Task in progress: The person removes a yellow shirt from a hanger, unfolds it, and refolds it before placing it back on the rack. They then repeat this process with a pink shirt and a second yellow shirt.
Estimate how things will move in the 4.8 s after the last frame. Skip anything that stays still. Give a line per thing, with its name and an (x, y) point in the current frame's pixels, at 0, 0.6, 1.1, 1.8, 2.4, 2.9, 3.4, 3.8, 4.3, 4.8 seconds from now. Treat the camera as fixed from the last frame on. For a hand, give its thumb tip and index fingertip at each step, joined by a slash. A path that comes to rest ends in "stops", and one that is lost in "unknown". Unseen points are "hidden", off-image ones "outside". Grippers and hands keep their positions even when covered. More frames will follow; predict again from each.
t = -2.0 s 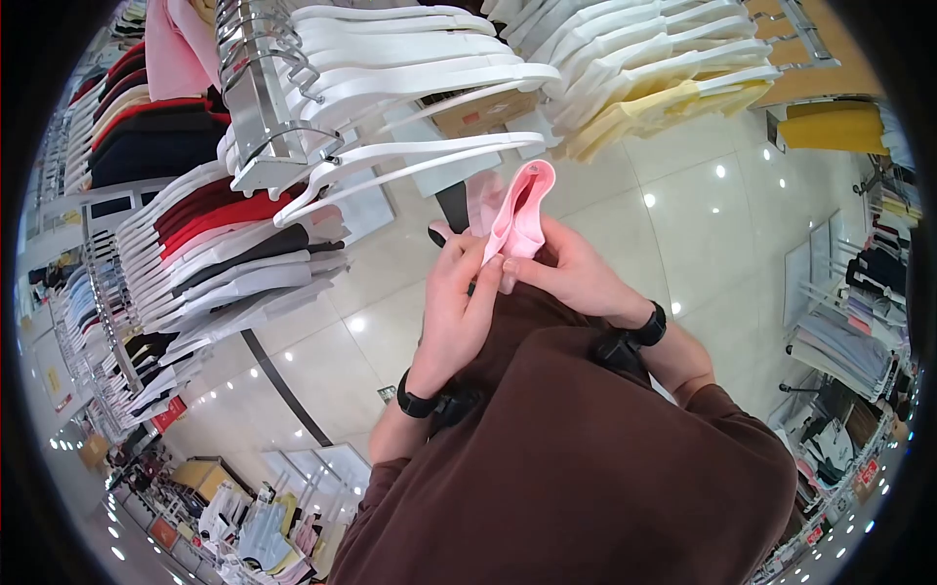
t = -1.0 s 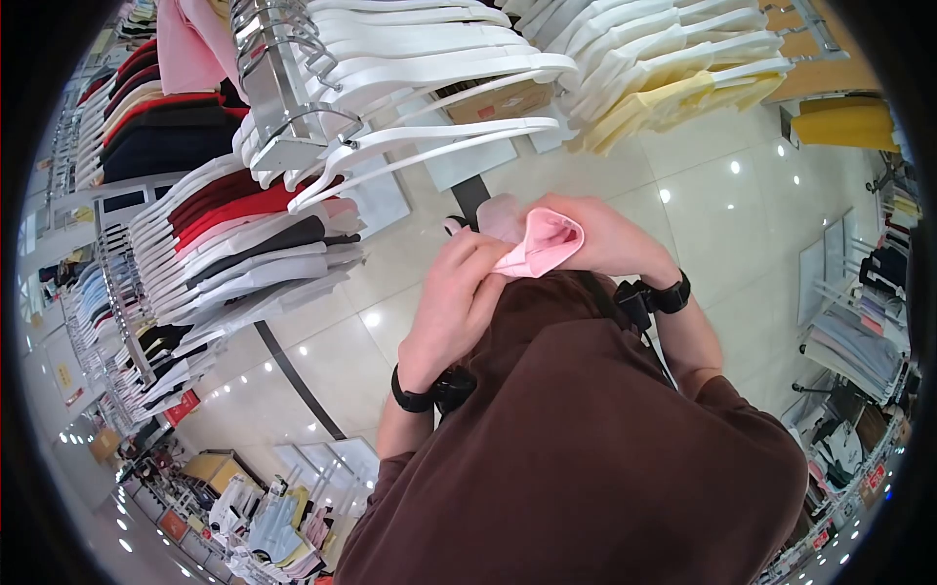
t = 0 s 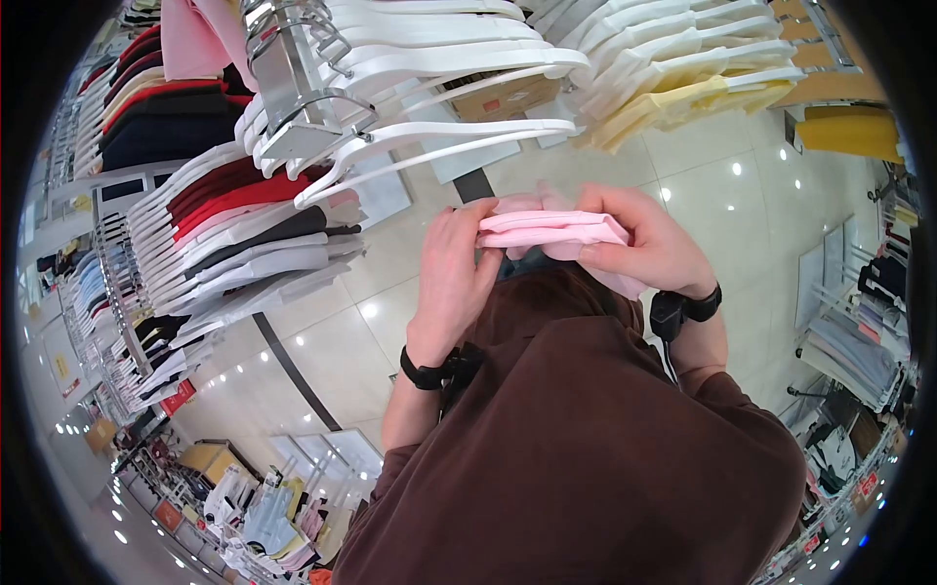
pink T-shirt: (550, 230) (578, 235) (588, 260) (587, 269) (579, 263) (586, 251) (595, 240) (564, 250) (522, 292) (511, 301)
left hand: (491, 244)/(493, 203) (499, 255)/(492, 241) (539, 255)/(523, 219) (521, 278)/(505, 260) (482, 273)/(475, 266) (509, 281)/(512, 267) (538, 248)/(530, 229) (470, 275)/(469, 268) (453, 332)/(460, 313) (433, 341)/(441, 329)
right hand: (577, 256)/(576, 241) (645, 266)/(628, 241) (664, 313)/(640, 274) (686, 300)/(651, 264) (669, 293)/(635, 261) (656, 250)/(624, 221) (646, 242)/(616, 212) (615, 257)/(612, 231) (620, 364)/(593, 340) (535, 351)/(538, 378)

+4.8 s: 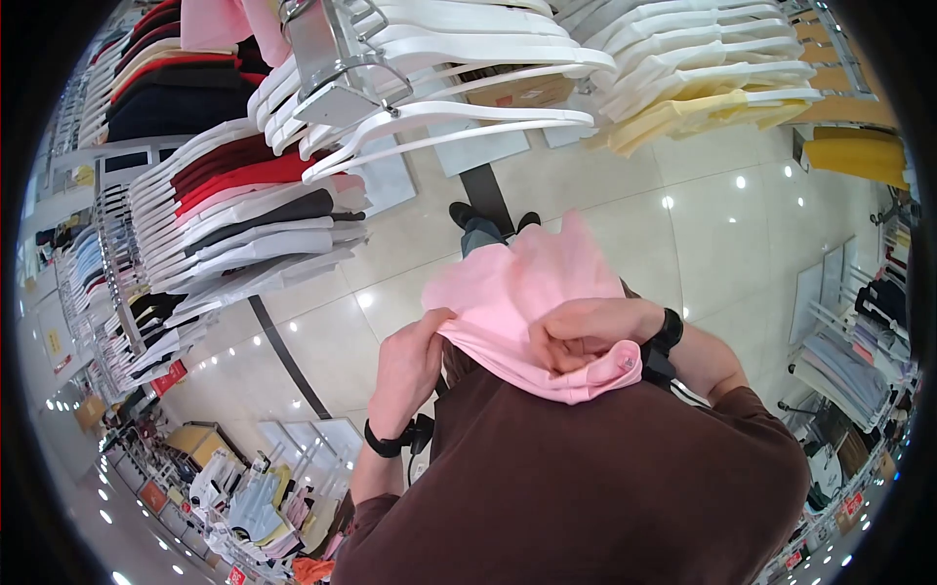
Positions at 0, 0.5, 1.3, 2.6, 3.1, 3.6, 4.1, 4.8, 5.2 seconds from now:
pink T-shirt: (524, 295) (538, 298) (565, 324) (552, 311) (549, 310) (556, 315) (559, 315) (552, 312) (526, 291)
left hand: (440, 333)/(448, 320) (454, 319)/(469, 306) (521, 368)/(539, 317) (527, 398)/(541, 386) (517, 397)/(553, 371) (530, 412)/(566, 403) (535, 411)/(567, 398) (509, 350)/(524, 318) (441, 346)/(449, 329)
right hand: (549, 347)/(549, 375) (544, 384)/(495, 367) (612, 309)/(600, 311) (575, 285)/(557, 265) (597, 320)/(579, 310) (603, 313)/(592, 294) (610, 316)/(608, 301) (584, 362)/(596, 331) (543, 350)/(513, 347)

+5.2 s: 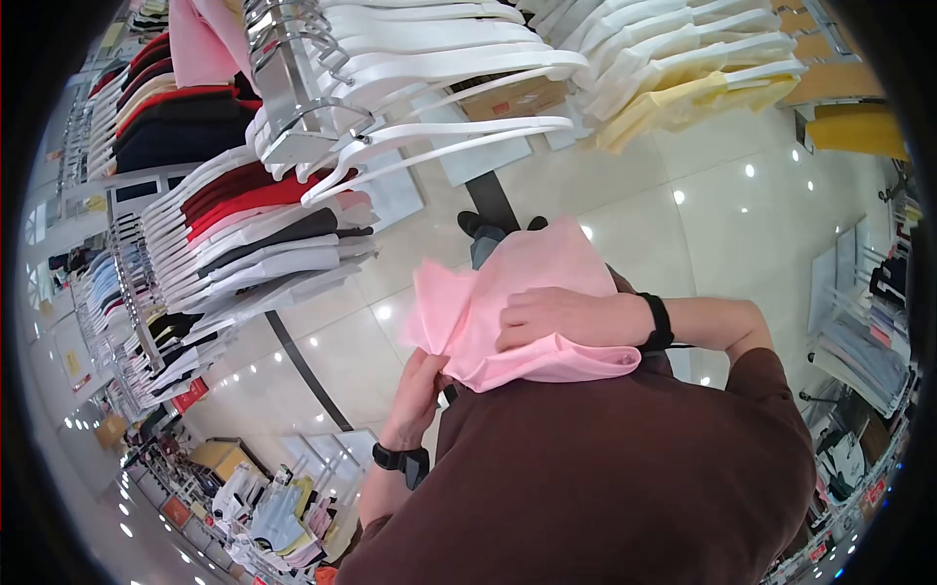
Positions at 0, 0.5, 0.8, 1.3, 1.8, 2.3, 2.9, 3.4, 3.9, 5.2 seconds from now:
pink T-shirt: (520, 295) (516, 298) (522, 294) (518, 303) (488, 317) (460, 356) (424, 375) (416, 366) (401, 348) (437, 299)
left hand: (442, 353)/(450, 337) (450, 350)/(445, 328) (455, 355)/(452, 331) (442, 355)/(450, 347) (389, 316)/(399, 303) (433, 417)/(455, 401) (423, 461)/(448, 430) (416, 444)/(434, 413) (375, 386)/(393, 381) (386, 346)/(369, 304)
right hand: (536, 352)/(506, 351) (520, 357)/(478, 365) (519, 362)/(480, 370) (515, 372)/(477, 381) (485, 391)/(443, 386) (543, 457)/(505, 404) (420, 346)/(414, 344) (453, 398)/(433, 362) (390, 384)/(377, 332) (420, 349)/(416, 317)

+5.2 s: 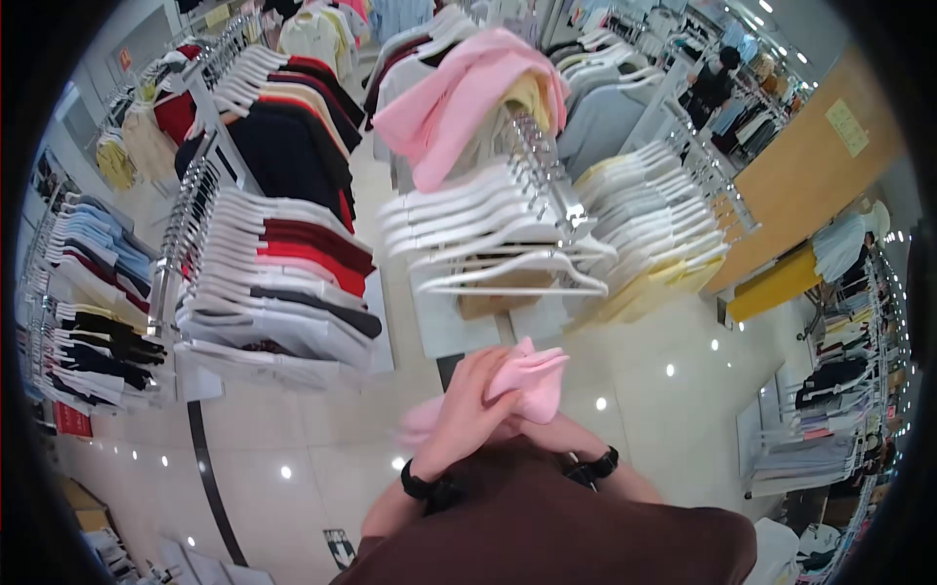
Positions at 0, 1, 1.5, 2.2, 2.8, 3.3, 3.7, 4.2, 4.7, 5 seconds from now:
pink T-shirt: (527, 383) (475, 105) (469, 112) stops
left hand: (517, 394)/(509, 359) (448, 425)/(447, 402) (520, 422)/(535, 398) unknown
right hand: (506, 423)/(496, 403) (517, 121)/(508, 91) (522, 116)/(519, 89) stops

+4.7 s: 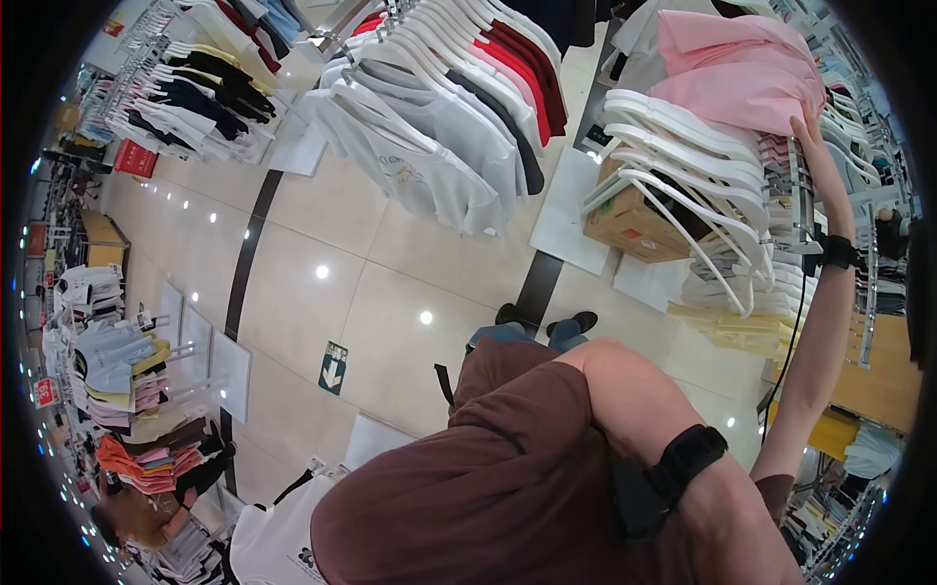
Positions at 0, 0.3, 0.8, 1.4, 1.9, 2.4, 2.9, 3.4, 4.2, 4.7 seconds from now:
pink T-shirt: (741, 75) (741, 75) (741, 75) (741, 75) (741, 75) (741, 75) (741, 75) (741, 75) (774, 69) (768, 86)
right hand: (796, 115)/(801, 100) (795, 114)/(801, 99) (796, 114)/(801, 98) (795, 114)/(800, 101) (795, 115)/(803, 100) (797, 112)/(798, 101) (797, 113)/(798, 101) (798, 115)/(799, 97) (804, 119)/(809, 98) (812, 94)/(801, 59)

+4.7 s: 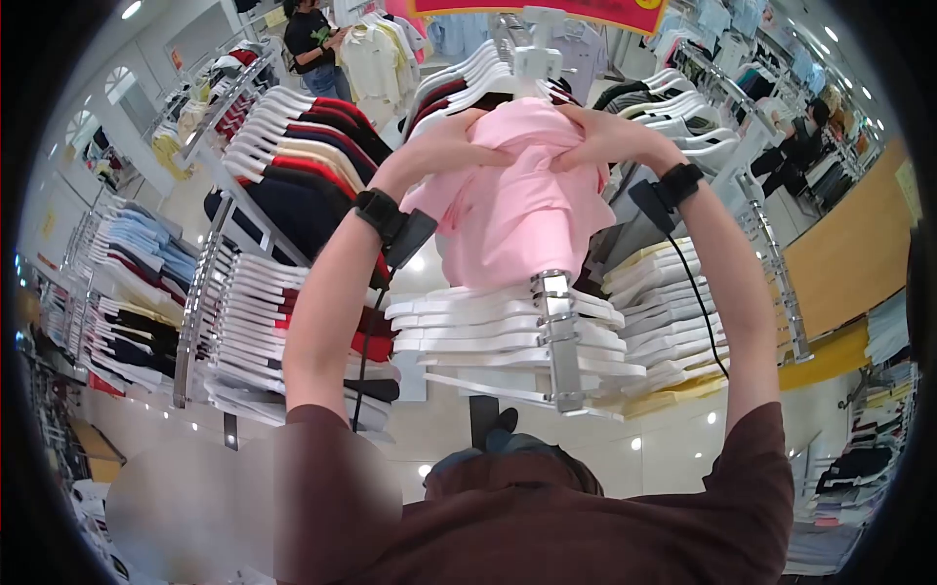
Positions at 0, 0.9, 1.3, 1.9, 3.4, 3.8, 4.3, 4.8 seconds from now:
pink T-shirt: (515, 197) (575, 247) (575, 247) (575, 247) (502, 229) (502, 233) (517, 221) (537, 216)
yellow T-shirt with black lettering: hidden (516, 138) (512, 136) (694, 109) (623, 523) (602, 501) (597, 393) (601, 336)
pale yellow T-shirt: hidden (511, 228) (508, 224) (521, 235) (511, 151) stops
left hand: (514, 160)/(501, 121) (517, 267)/(551, 193) (513, 258)/(554, 224) (528, 261)/(577, 226) (485, 275)/(492, 252) (511, 284)/(519, 270) (516, 258)/(520, 232) (509, 266)/(518, 236)
right hand: (557, 171)/(544, 119) (566, 171)/(562, 141) (531, 136)/(534, 123) unknown

